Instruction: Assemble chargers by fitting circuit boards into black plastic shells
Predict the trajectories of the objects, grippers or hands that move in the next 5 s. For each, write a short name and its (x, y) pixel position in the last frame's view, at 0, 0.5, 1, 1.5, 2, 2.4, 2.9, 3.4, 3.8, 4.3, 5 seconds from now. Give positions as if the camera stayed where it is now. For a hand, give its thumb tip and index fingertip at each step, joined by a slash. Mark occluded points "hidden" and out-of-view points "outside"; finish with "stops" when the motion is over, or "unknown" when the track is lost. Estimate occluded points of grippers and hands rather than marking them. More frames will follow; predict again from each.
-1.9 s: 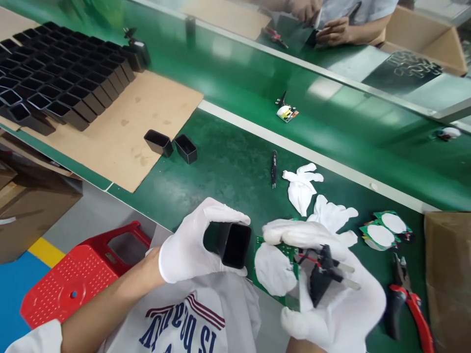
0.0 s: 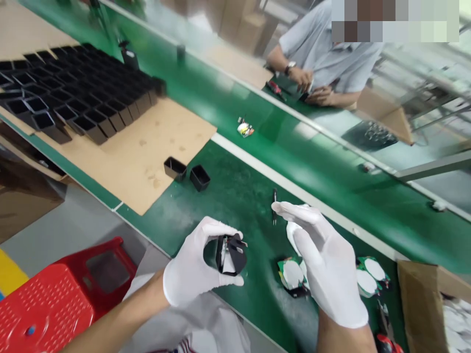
black plastic charger shell: (224, 255) (220, 231) (217, 228) (220, 257) (235, 281) (196, 240) (122, 195) (118, 193) (125, 193) stops
circuit board with black plug cap: (233, 256) (231, 229) (226, 227) (232, 259) (246, 285) (209, 235) (133, 186) (127, 184) (134, 185) stops
circuit board with black plug cap: (245, 128) (235, 115) (201, 139) (198, 136) stops
left hand: (245, 284)/(233, 234) (238, 255)/(227, 219) (239, 251)/(223, 215) (238, 271)/(237, 236) (249, 287)/(252, 257) (219, 245)/(202, 220) (140, 192)/(121, 177) (137, 189)/(116, 176) (149, 193)/(122, 181) (139, 195)/(124, 184) (147, 194)/(124, 186)
right hand: (286, 223)/(277, 206) (230, 107)/(237, 104) (194, 135)/(198, 130) (236, 263)/(242, 230) (259, 278)/(274, 261) (202, 259)/(202, 244) (137, 198)/(128, 188) (131, 196)/(121, 181) (132, 194)/(130, 183) stops

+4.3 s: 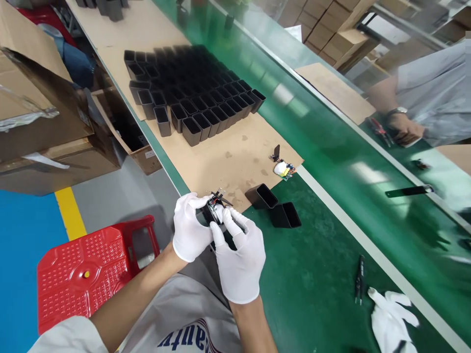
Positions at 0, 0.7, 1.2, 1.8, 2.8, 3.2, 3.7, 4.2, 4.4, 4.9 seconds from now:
black plastic charger shell: (208, 213) (209, 215) (209, 214) (211, 214) (217, 206) (219, 215) stops
circuit board with black plug cap: (217, 208) (217, 209) (219, 209) (220, 210) (223, 199) (228, 211) (229, 209) (226, 208) stops
left hand: (212, 214)/(206, 201) (219, 216)/(205, 203) (223, 216)/(207, 201) (225, 216)/(212, 202) (214, 227)/(192, 187) (227, 224)/(219, 199) (225, 224)/(222, 199) (222, 218)/(220, 200) stops
right hand: (218, 220)/(221, 208) (218, 221)/(219, 208) (218, 219)/(223, 205) (218, 222)/(222, 211) (221, 212)/(218, 200) (239, 214)/(248, 192) (230, 220)/(228, 207) (229, 221)/(223, 209) (227, 222)/(222, 209) (224, 221)/(221, 207)

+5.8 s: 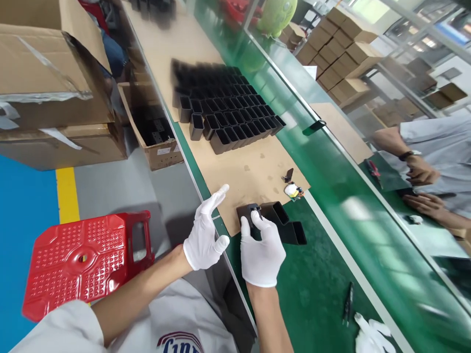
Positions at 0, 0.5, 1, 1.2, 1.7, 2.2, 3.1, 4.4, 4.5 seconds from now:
black plastic charger shell: (246, 215) (262, 231) (283, 252) (262, 264) outside outside outside outside outside
circuit board with black plug cap: (255, 210) (264, 231) (277, 258) (282, 269) outside outside outside outside outside
left hand: (229, 241)/(221, 194) (236, 242)/(226, 202) (246, 255)/(239, 214) (251, 271)/(267, 243) outside outside outside (286, 349)/outside outside/(312, 350)

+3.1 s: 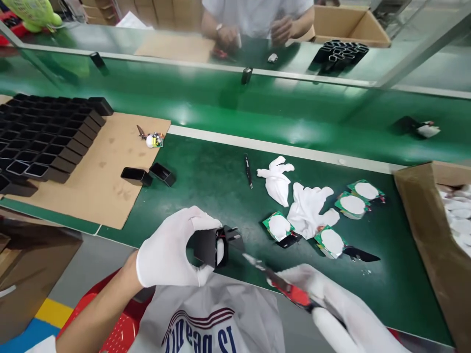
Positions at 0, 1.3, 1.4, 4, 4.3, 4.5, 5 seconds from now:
black plastic charger shell: (208, 247) (211, 239) (212, 238) (229, 169) (227, 172) (231, 169) (232, 172)
circuit board with black plug cap: (224, 245) (225, 237) (226, 234) (222, 225) stops
circuit board with black plug cap: (425, 129) (425, 129) (425, 129) (425, 129) (425, 129) (336, 107) (270, 91)
red and black pliers: (288, 289) (260, 260) (261, 259) (388, 239) stops
left hand: (206, 251)/(224, 228) (201, 242)/(220, 223) (210, 242)/(221, 221) (246, 186)/(239, 150) (246, 182)/(242, 157) (244, 185)/(237, 165) (244, 188)/(238, 166)
right hand: (292, 295)/(275, 282) (254, 262)/(257, 266) (254, 261)/(256, 263) (163, 135)/(170, 129) (160, 132)/(167, 127) (240, 102)/(245, 97) (276, 114)/(282, 109)

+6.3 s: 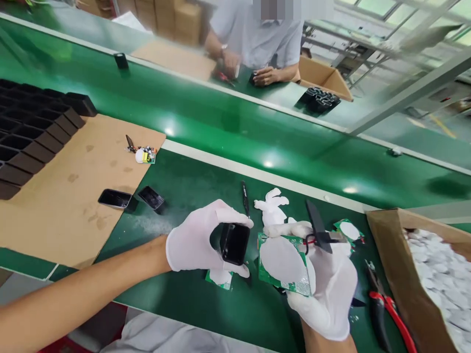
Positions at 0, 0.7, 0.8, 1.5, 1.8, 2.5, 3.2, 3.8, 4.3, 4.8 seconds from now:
black plastic charger shell: (234, 242) (227, 245) (227, 245) (227, 245) (227, 245) (226, 245) (225, 244) (293, 296) hidden outside
circuit board with black plug cap: hidden (252, 257) (251, 257) (246, 254) (245, 253) (239, 247) (246, 248) outside hidden hidden
left hand: (249, 278)/(250, 226) (241, 273)/(251, 224) (240, 271)/(249, 224) (239, 268)/(251, 222) (238, 260)/(252, 223) (237, 261)/(248, 231) (236, 261)/(255, 224) (314, 350)/(344, 273) unknown

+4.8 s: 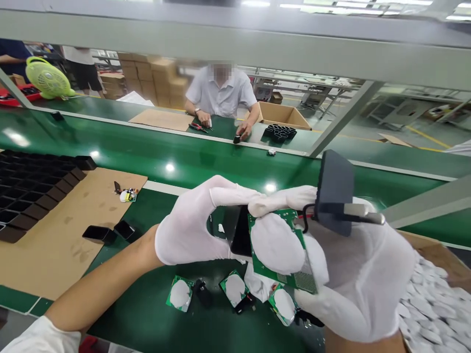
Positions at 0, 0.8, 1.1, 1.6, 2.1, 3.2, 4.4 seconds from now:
black plastic charger shell: (238, 230) (233, 226) (232, 225) (232, 223) (233, 222) (243, 227) (126, 252)
circuit board with black plug cap: hidden (261, 237) (256, 235) (258, 234) (254, 227) (252, 227) (134, 246)
left hand: (262, 259)/(262, 200) (258, 260)/(258, 205) (258, 255)/(258, 204) (255, 246)/(257, 205) (261, 253)/(258, 202) (270, 258)/(249, 199) (154, 263)/(130, 223)

